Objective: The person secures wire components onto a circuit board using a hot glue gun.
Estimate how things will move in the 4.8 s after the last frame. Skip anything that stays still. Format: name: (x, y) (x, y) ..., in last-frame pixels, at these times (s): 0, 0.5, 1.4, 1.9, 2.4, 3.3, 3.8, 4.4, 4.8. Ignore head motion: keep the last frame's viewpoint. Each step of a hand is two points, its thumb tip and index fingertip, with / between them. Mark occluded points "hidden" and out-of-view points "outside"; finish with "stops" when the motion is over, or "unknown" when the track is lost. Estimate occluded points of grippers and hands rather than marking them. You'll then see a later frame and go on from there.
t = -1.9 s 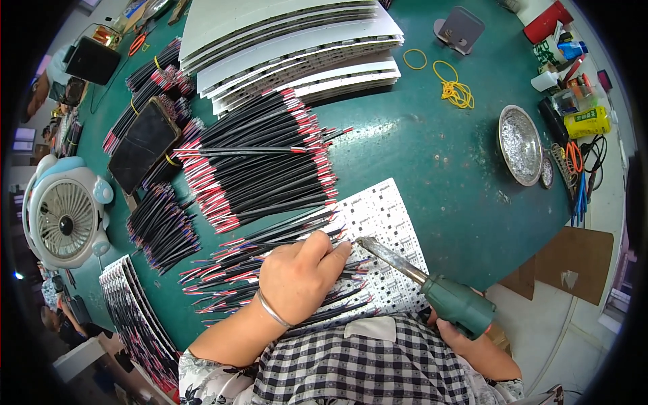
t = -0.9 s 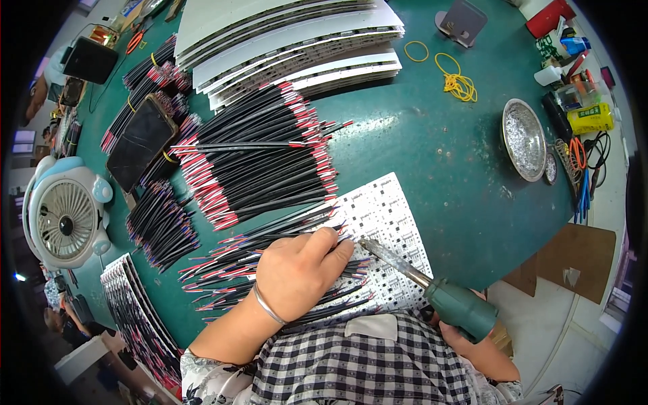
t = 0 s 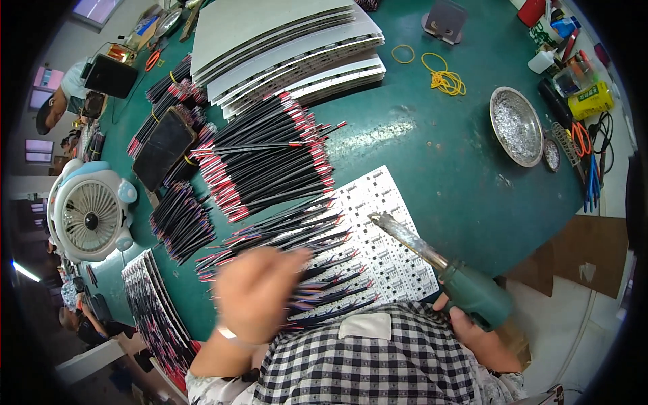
green soldering gun: (454, 276) (445, 293) (446, 297) (438, 297) (462, 294) (437, 304) (444, 306) (444, 308) (492, 291)
bunch of black wires with purple tips: (278, 300) (304, 280) (305, 280) (306, 280) (308, 289) (311, 294) (310, 293) (310, 293) (305, 300)
left hand: (284, 268)/(296, 249) (343, 260)/(351, 248) (335, 270)/(354, 248) (337, 267)/(357, 250) (333, 280)/(337, 263) (348, 279)/(360, 266) (337, 281)/(358, 267) (341, 278)/(360, 267) (334, 292)/(345, 279)
right hand: (440, 308)/(440, 290) (437, 326)/(437, 309) (436, 326)/(438, 303) (435, 323)/(434, 306) (450, 323)/(450, 290) (433, 331)/(435, 313) (437, 330)/(436, 315) (430, 337)/(437, 310) (479, 318)/(465, 290)

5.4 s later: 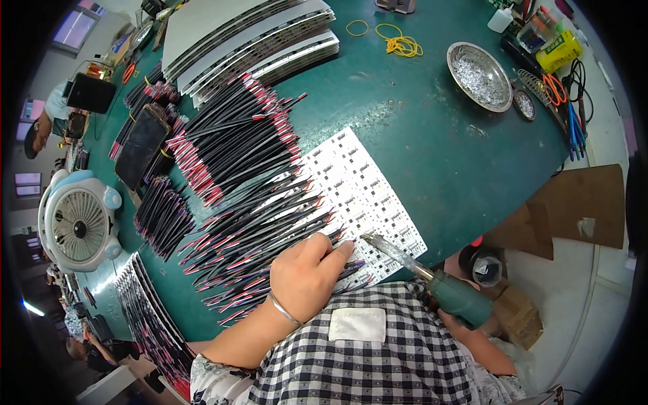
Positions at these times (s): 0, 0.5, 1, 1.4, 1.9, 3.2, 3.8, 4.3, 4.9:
green soldering gun: (440, 285) (431, 282) (448, 289) (437, 285) (465, 284) (436, 292) (440, 296) (445, 300) (454, 306)
bunch of black wires with purple tips: (302, 283) (301, 283) (301, 280) (303, 282) (303, 283) (307, 292) (309, 293) stops
left hand: (329, 262)/(347, 247) (329, 261)/(347, 245) (328, 260)/(348, 245) (332, 261)/(348, 250) (333, 261)/(349, 252) (343, 271)/(357, 258) (344, 271)/(358, 260) (345, 272)/(359, 261) (353, 287)/(367, 274)
right hand: (431, 306)/(435, 290) (428, 308)/(429, 292) (435, 305)/(437, 292) (433, 307)/(434, 293) (445, 315)/(438, 285) (435, 318)/(439, 301) (437, 318)/(440, 303) (435, 317)/(439, 301) (445, 328)/(444, 309)

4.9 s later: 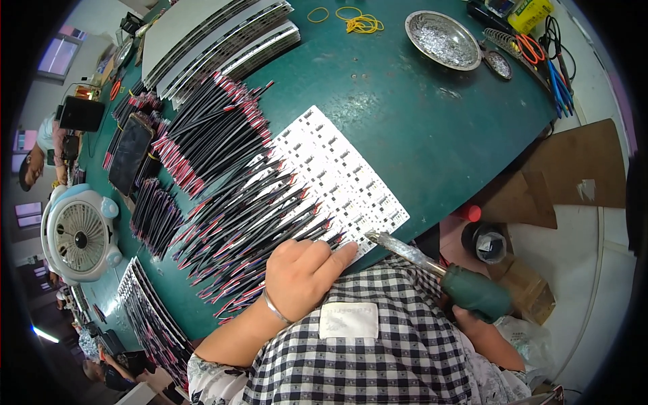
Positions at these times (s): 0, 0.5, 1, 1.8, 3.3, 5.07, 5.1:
green soldering gun: (453, 280) (436, 279) (446, 280) (438, 284) (440, 169) (471, 135) (475, 124)
bunch of black wires with red and white tips: hidden hidden hidden hidden (197, 124) (216, 157) (222, 158)
left hand: (337, 265)/(349, 249) (331, 264)/(350, 249) (331, 262)/(349, 248) (341, 264)/(351, 253) (203, 125)/(206, 108) (237, 146)/(241, 133) (249, 155)/(253, 141)
right hand: (445, 305)/(443, 285) (433, 305)/(435, 285) (440, 304)/(440, 287) (434, 302)/(433, 287) (437, 200)/(420, 169) (474, 179)/(447, 146) (483, 173)/(452, 137)

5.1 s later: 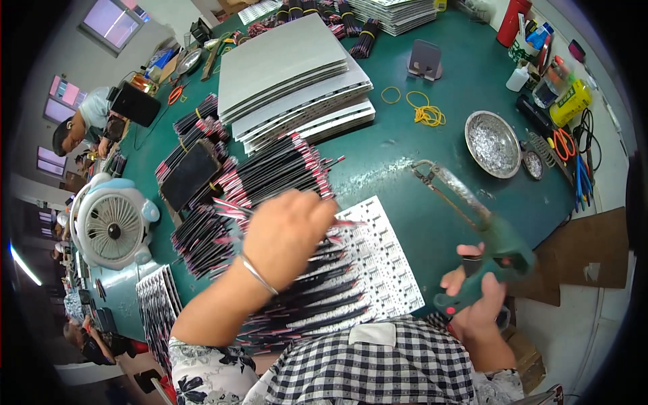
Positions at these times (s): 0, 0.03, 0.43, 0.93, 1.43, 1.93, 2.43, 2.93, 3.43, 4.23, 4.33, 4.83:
green soldering gun: (495, 237) (500, 231) (458, 239) (435, 257) (447, 250) (441, 261) (435, 265) (438, 260) (435, 267) (431, 267) (454, 264) (460, 267)
bunch of black wires with red and white tips: (289, 216) (293, 218) (304, 229) (294, 240) (282, 221) (312, 234) (311, 232) (310, 232) (311, 231) (312, 231) (312, 231) (305, 252)
left hand: (309, 212)/(315, 201) (318, 221)/(323, 211) (329, 234)/(339, 217) (316, 240)/(330, 225) (319, 223)/(330, 207) (340, 236)/(347, 222) (340, 235)/(347, 221) (335, 239)/(350, 221) (336, 239)/(350, 222) (338, 239)/(350, 224) (337, 238)/(350, 224) (337, 252)/(342, 241)
right hand: (488, 274)/(475, 242) (496, 272)/(480, 236) (457, 274)/(448, 243) (429, 292)/(426, 268) (437, 285)/(440, 257) (435, 293)/(433, 273) (429, 301)/(428, 284) (433, 293)/(434, 270) (431, 294)/(431, 277) (426, 300)/(429, 276) (439, 295)/(438, 272) (446, 302)/(445, 272)

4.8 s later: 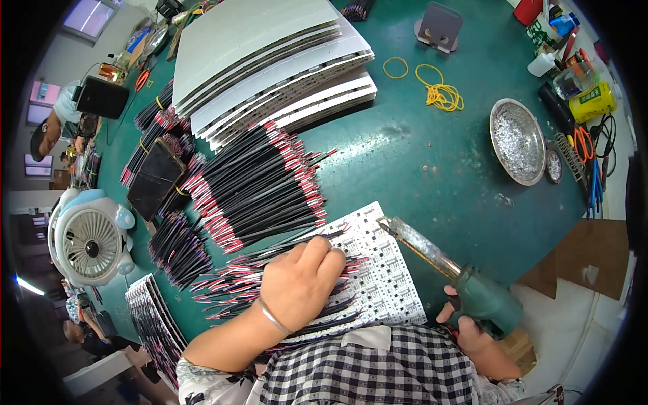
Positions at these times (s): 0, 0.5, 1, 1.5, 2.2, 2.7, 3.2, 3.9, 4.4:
green soldering gun: (469, 283) (447, 294) (440, 293) (442, 296) (443, 299) (457, 300) (467, 296) (457, 305) (455, 303)
bunch of black wires with red and white tips: (296, 271) (303, 268) (304, 270) (304, 268) (305, 268) (306, 269) (303, 292) (307, 284) (307, 281)
left hand: (332, 270)/(338, 258) (343, 265)/(354, 248) (344, 264)/(354, 247) (338, 265)/(355, 250) (336, 269)/(354, 251) (336, 269)/(354, 251) (342, 287)/(354, 266) (338, 284)/(354, 271) (343, 278)/(351, 267)
right hand: (451, 322)/(452, 286) (437, 328)/(437, 306) (433, 329)/(434, 310) (432, 333)/(435, 314) (434, 332)/(435, 314) (441, 331)/(444, 309) (453, 331)/(453, 296) (452, 335)/(445, 306) (448, 333)/(443, 306)

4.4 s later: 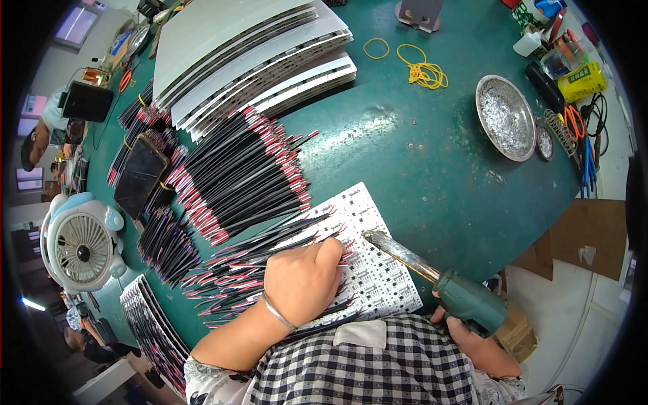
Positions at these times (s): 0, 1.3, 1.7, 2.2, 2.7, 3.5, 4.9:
green soldering gun: (450, 286) (438, 286) (441, 291) (436, 290) (440, 294) (461, 287) (442, 302)
bunch of black wires with red and white tips: (294, 270) (295, 276) (295, 275) (294, 273) (292, 272) (289, 276) (307, 288)
left hand: (330, 265)/(337, 253) (339, 268)/(347, 250) (336, 267)/(346, 248) (326, 264)/(347, 251) (326, 262)/(346, 251) (325, 267)/(345, 252) (344, 278)/(352, 265)
right hand: (444, 317)/(438, 289) (437, 316)/(436, 293) (434, 320)/(433, 301) (434, 317)/(435, 299) (437, 319)/(436, 301) (452, 322)/(447, 287) (437, 332)/(438, 312)

